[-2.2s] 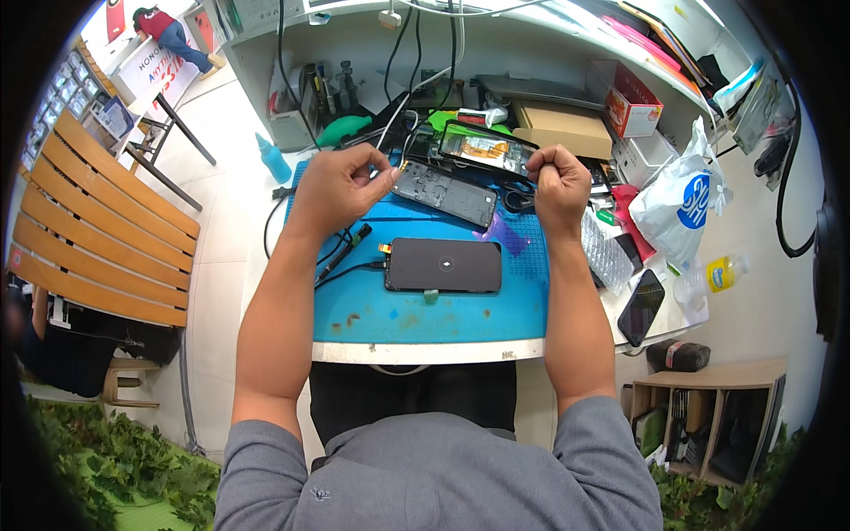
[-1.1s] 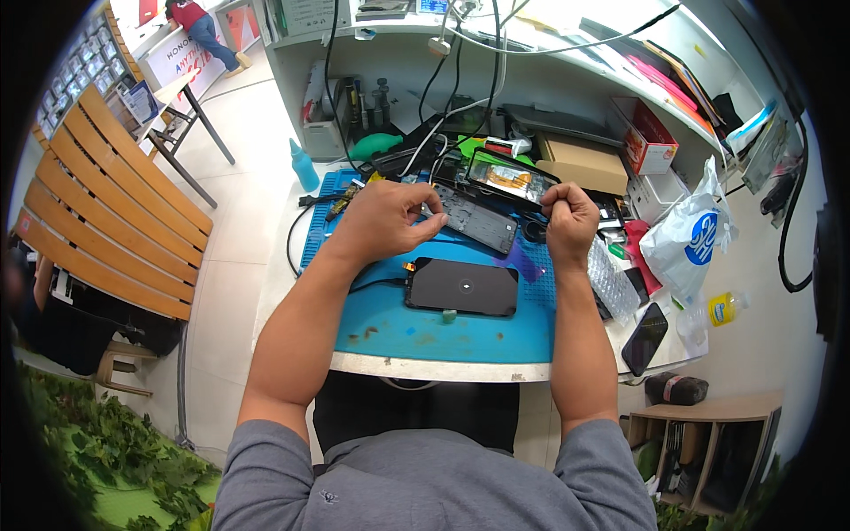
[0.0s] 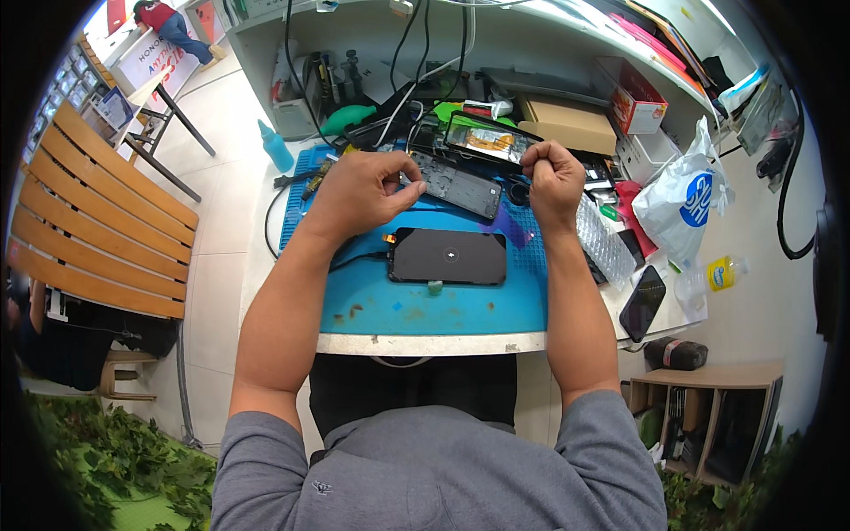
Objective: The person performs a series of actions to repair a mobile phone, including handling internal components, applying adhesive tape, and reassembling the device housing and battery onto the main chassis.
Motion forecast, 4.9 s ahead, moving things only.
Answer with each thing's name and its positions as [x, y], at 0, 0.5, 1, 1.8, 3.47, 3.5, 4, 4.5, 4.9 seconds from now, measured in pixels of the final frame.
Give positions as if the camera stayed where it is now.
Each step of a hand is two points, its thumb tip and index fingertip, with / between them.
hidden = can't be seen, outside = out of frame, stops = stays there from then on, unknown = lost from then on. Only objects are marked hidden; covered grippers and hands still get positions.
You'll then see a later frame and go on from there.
left hand: [419, 189]/[411, 183] [418, 187]/[410, 183] [418, 187]/[411, 181] [391, 174]/[400, 172] [403, 187]/[411, 183] stops
right hand: [538, 160]/[523, 160] [537, 159]/[520, 159] [538, 160]/[521, 159] [554, 175]/[543, 181] [551, 158]/[540, 158] [551, 158]/[540, 158] [550, 157]/[539, 157] [547, 159]/[534, 157] [545, 159]/[532, 158]

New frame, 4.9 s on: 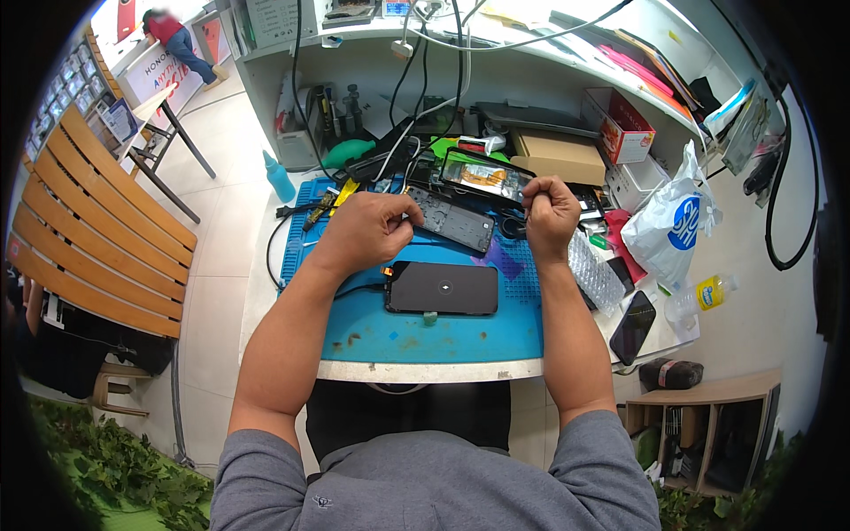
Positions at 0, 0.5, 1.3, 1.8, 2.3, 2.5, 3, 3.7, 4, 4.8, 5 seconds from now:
left hand: [405, 224]/[412, 220] [406, 225]/[412, 221] [405, 224]/[412, 220] [404, 224]/[412, 221] [402, 224]/[411, 221] [404, 223]/[412, 219] [416, 279]/[431, 233] [400, 312]/[418, 263] [398, 313]/[420, 264] [400, 317]/[422, 276] [397, 318]/[422, 283]
right hand: [537, 193]/[524, 193] [535, 194]/[521, 192] [534, 193]/[521, 193] [534, 194]/[520, 191] [533, 192]/[518, 190] [531, 193]/[516, 190] [481, 314]/[479, 255] [476, 316]/[476, 268] [476, 317]/[476, 268] [478, 320]/[475, 274] [478, 322]/[476, 281]

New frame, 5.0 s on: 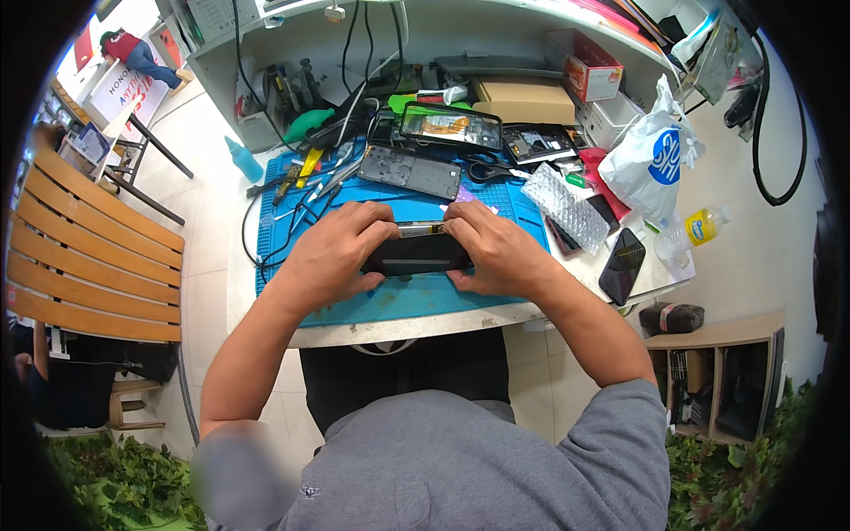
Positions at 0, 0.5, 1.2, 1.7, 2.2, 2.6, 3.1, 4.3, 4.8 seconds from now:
left hand: [374, 277]/[392, 237] [400, 228]/[402, 205] [416, 219]/[416, 200] stops

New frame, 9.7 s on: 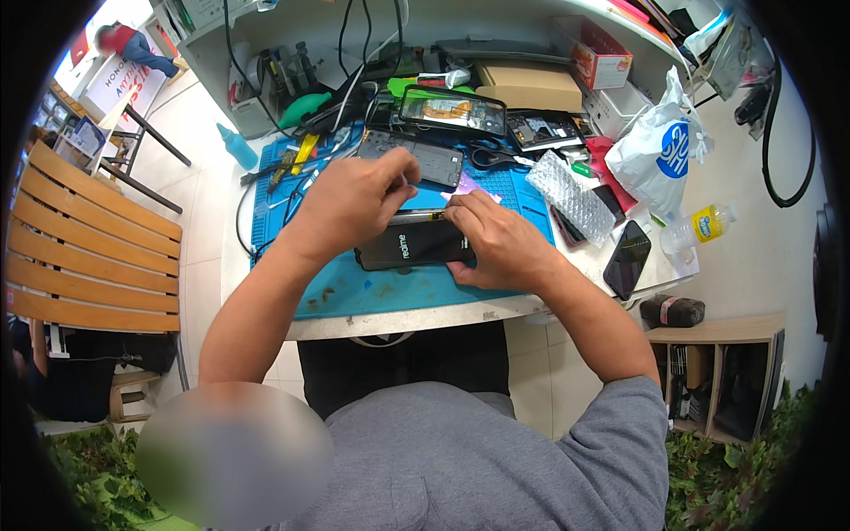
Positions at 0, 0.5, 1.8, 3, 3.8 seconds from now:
left hand: [412, 198]/[405, 181] [390, 281]/[412, 188] [387, 262]/[409, 175] [386, 264]/[397, 170] [361, 148]/[353, 149]
right hand: [457, 263]/[449, 215] [456, 262]/[449, 210] [458, 262]/[457, 206] [465, 269]/[468, 194] [485, 123]/[482, 125]

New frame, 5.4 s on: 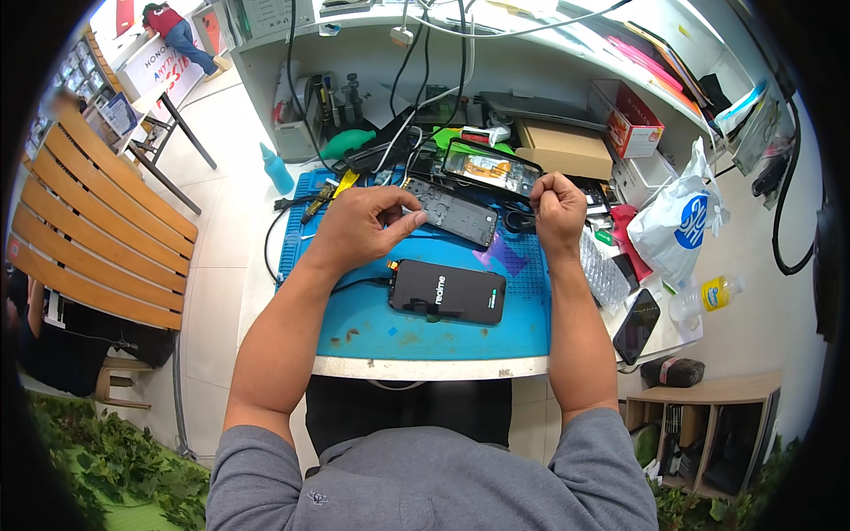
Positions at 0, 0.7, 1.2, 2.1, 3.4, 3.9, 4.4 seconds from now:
black precision screwdriver: hidden hidden hidden hidden [340, 266] [361, 155] [353, 182]
left hand: [421, 220]/[413, 213] [419, 217]/[412, 210] [419, 219]/[413, 211] [421, 218]/[415, 212] [359, 260]/[351, 246] [361, 171]/[351, 169] [373, 186]/[367, 174]

